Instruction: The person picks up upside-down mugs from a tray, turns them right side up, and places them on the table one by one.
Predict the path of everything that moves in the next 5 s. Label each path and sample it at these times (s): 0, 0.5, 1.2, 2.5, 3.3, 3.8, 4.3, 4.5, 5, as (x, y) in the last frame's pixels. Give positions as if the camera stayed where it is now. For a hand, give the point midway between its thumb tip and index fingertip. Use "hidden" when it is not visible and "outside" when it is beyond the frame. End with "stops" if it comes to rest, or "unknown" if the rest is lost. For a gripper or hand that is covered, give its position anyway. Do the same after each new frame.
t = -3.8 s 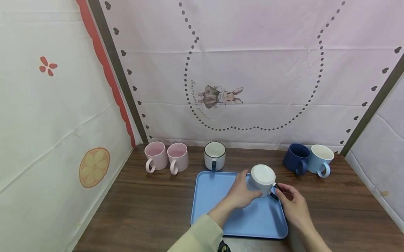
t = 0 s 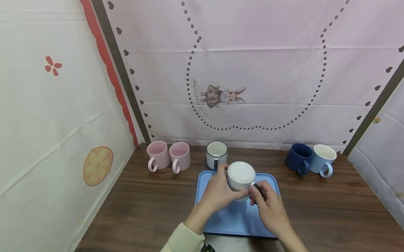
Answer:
right hand: (242, 187) (250, 184) (255, 184) (246, 189) (230, 201) (232, 198) (242, 194) (242, 194) (239, 197)

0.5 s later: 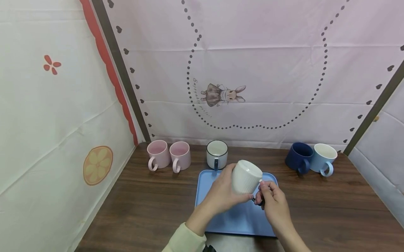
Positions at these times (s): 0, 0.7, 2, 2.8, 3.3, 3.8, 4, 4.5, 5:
right hand: (251, 183) (255, 183) (246, 188) (230, 200) (232, 197) (242, 193) (242, 193) (239, 196) (236, 195)

